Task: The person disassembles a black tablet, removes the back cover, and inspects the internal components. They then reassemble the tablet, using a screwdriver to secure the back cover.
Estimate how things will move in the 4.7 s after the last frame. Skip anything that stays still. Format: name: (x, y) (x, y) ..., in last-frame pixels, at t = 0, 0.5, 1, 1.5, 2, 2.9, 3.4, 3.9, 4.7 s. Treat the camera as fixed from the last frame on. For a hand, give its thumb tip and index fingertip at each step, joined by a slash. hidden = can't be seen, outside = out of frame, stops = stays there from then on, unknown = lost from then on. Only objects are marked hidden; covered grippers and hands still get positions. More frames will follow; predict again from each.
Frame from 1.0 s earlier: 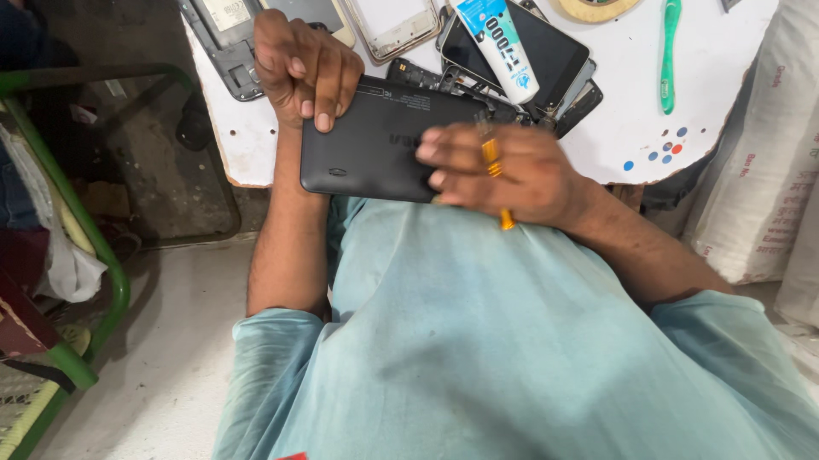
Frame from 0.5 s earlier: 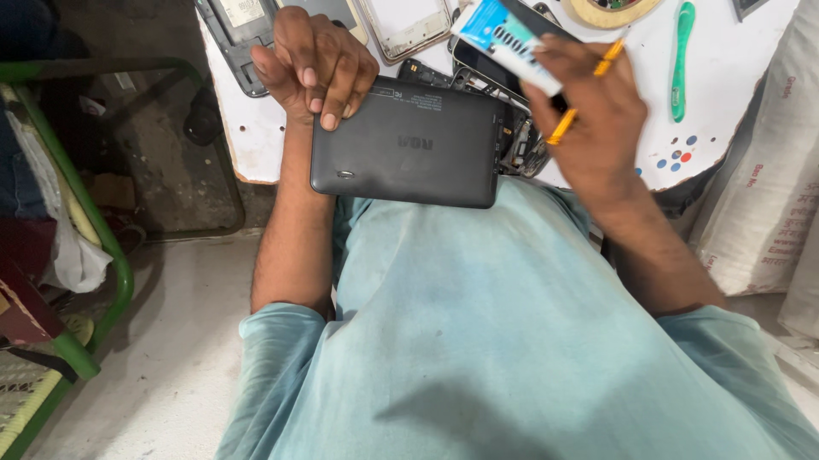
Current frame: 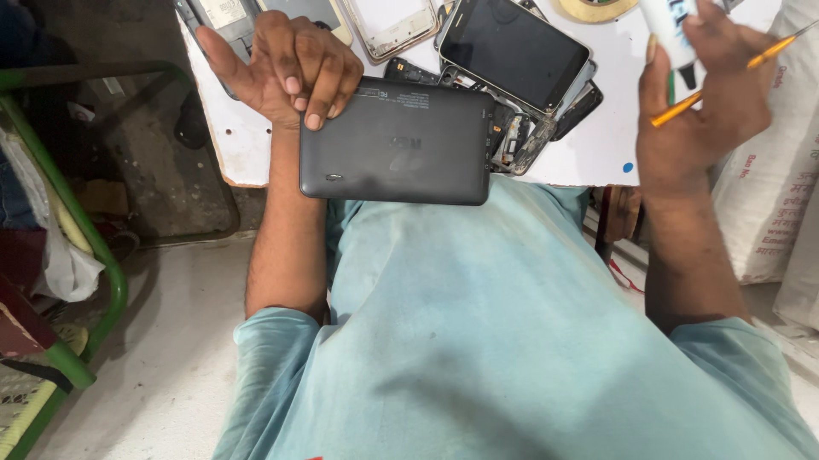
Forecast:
black RCA tablet: (395, 142) (394, 140) (395, 138) (393, 137) (419, 127) (465, 103) (488, 115) stops
orange precision screwdriver: (723, 79) (690, 134) (595, 152) (491, 107) (542, 44) (583, 31) (506, 107) (484, 119) (475, 122)
T-7000 glue tube: (669, 26) (629, 71) stops
left hand: (193, 33)/(285, 84) (201, 41)/(281, 85) (191, 18)/(278, 78) (216, 13)/(279, 75) (262, 16)/(316, 27) (380, 54)/(406, 12) (371, 58)/(400, 23) (439, 49)/(446, 8) (473, 48)/outside
right hand: (662, 61)/(685, 40) (623, 108)/(654, 94) (503, 191)/(541, 123) (434, 207)/(434, 90) (449, 119)/(487, 71) (510, 47)/(524, 49) (426, 158)/(444, 121) (422, 160)/(446, 139) (425, 170)/(445, 147)

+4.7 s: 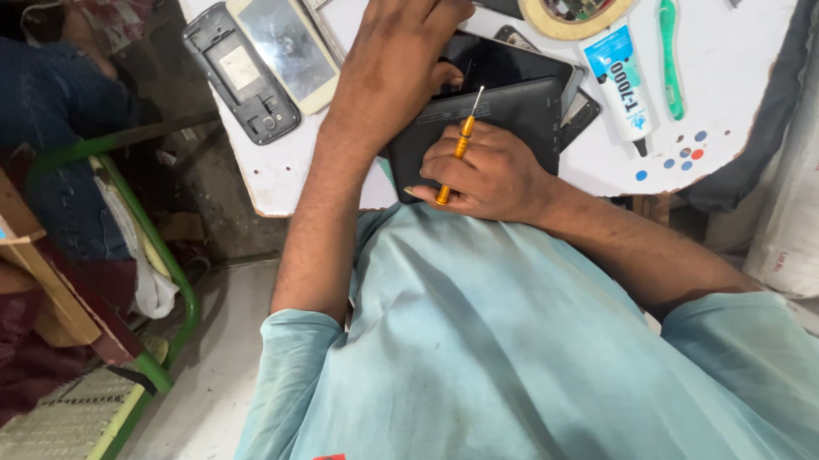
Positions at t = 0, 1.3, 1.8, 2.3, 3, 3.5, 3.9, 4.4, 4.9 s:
orange precision screwdriver: (459, 148) (463, 143) (478, 133) (467, 134) (487, 133) (512, 78) (511, 91) (507, 92) (511, 112)
phone screen assembly with metal back: (499, 69) (463, 32) (334, 148) (334, 173) (443, 129) (528, 124) (524, 105) (520, 106) (488, 68)
white phone frame: (354, 53) (354, 53) (354, 53) (354, 53) (354, 53) (354, 53) (354, 53) (341, 30) (310, 51)
left hand: (455, 79)/(463, 10) outside/(371, 5) (239, 117)/(233, 108) (207, 51)/(271, 112) (318, 5)/(395, 17) (379, 68)/(307, 20) (417, 80)/(387, 51) (411, 86)/(386, 62) (364, 83)/(333, 63)
right hand: (417, 196)/(432, 174) (418, 191)/(430, 169) (425, 165)/(437, 155) (424, 171)/(429, 152) (439, 162)/(450, 150) (475, 140)/(473, 126) (478, 127)/(476, 115) (475, 127)/(474, 119) (469, 126)/(470, 123)

